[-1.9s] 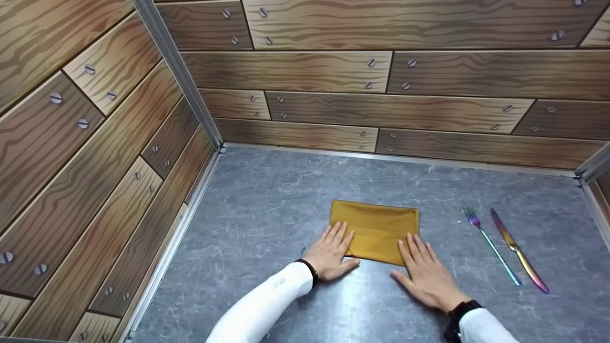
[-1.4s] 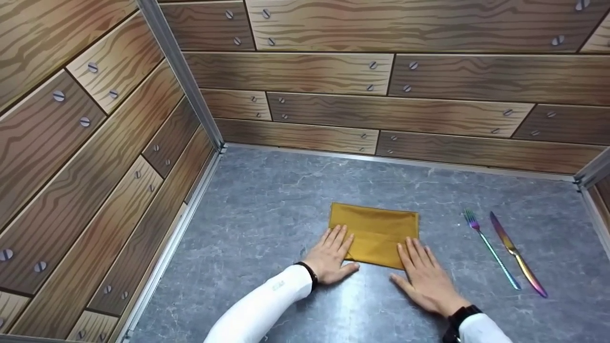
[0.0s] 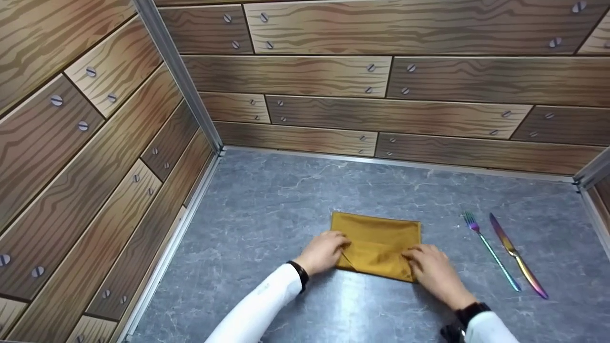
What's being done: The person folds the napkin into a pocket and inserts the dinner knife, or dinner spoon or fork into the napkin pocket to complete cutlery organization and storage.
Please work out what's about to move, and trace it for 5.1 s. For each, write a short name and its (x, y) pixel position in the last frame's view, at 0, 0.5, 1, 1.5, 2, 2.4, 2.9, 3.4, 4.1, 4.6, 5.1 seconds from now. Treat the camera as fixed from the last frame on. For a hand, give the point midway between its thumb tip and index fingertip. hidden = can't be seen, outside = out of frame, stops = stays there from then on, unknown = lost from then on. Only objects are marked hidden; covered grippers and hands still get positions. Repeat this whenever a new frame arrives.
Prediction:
mustard yellow cloth napkin: (376, 246) (377, 247) (377, 247) (377, 247) (378, 248) (377, 248) (379, 249) (379, 251) (379, 261) stops
left hand: (353, 246) (338, 225) (340, 237) (342, 237) unknown
right hand: (410, 258) (424, 243) (425, 254) (423, 249) (423, 250) (423, 248) (424, 249) (427, 255) (432, 258) (421, 260) (416, 262)

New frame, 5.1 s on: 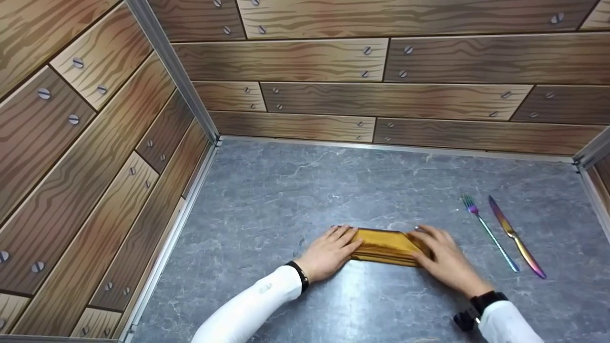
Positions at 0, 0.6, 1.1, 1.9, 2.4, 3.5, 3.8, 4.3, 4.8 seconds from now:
mustard yellow cloth napkin: (379, 246) (379, 244) (376, 232) stops
left hand: (364, 250) (363, 248) (361, 237) (378, 234) (377, 238) (377, 236) (368, 231) unknown
right hand: (415, 246) (415, 253) (412, 243) (412, 244) (392, 238) unknown

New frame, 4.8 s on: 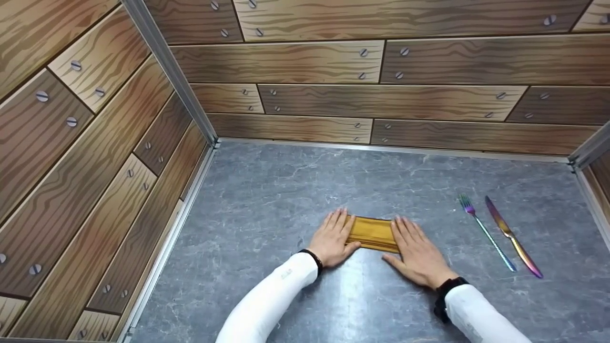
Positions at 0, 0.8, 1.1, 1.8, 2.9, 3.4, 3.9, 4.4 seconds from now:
mustard yellow cloth napkin: (372, 233) (371, 233) (372, 233) (374, 234) (381, 234) stops

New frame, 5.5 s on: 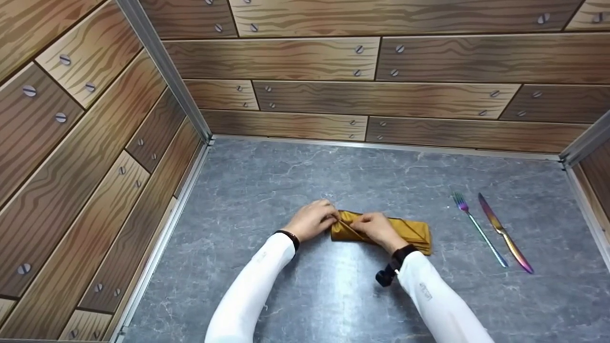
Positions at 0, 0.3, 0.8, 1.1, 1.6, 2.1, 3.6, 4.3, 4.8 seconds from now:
left hand: (346, 223) (346, 223) (347, 224) (347, 224) (348, 223) (349, 225) (355, 222) (368, 222) unknown
right hand: (359, 229) (359, 229) (356, 234) (356, 235) (356, 238) (356, 239) (380, 225) (402, 231) (402, 232)

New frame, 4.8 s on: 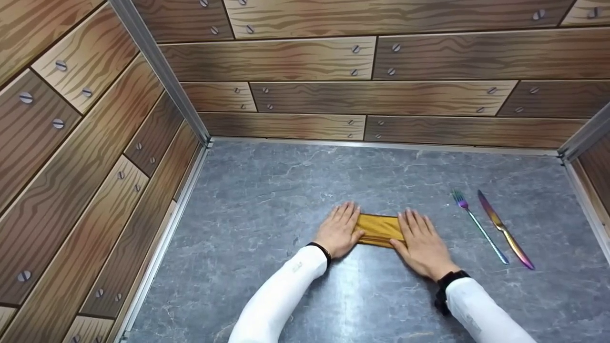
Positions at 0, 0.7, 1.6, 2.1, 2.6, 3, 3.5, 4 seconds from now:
mustard yellow cloth napkin: (379, 231) hidden (378, 232) (378, 232) (377, 232) (377, 232) (375, 219) (375, 212)

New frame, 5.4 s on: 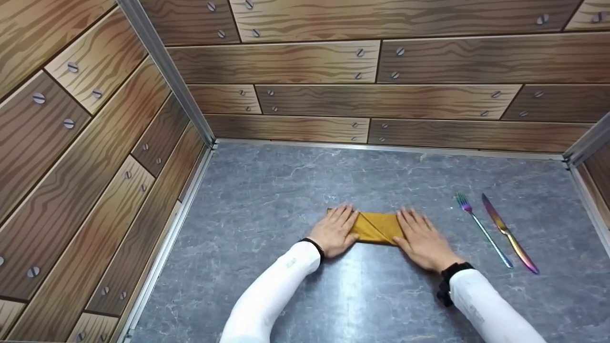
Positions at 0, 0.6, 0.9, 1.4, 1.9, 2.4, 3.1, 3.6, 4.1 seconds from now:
left hand: (365, 226) (364, 226) (364, 225) (349, 231) (347, 237) (356, 257) (382, 280) (386, 281) (383, 274)

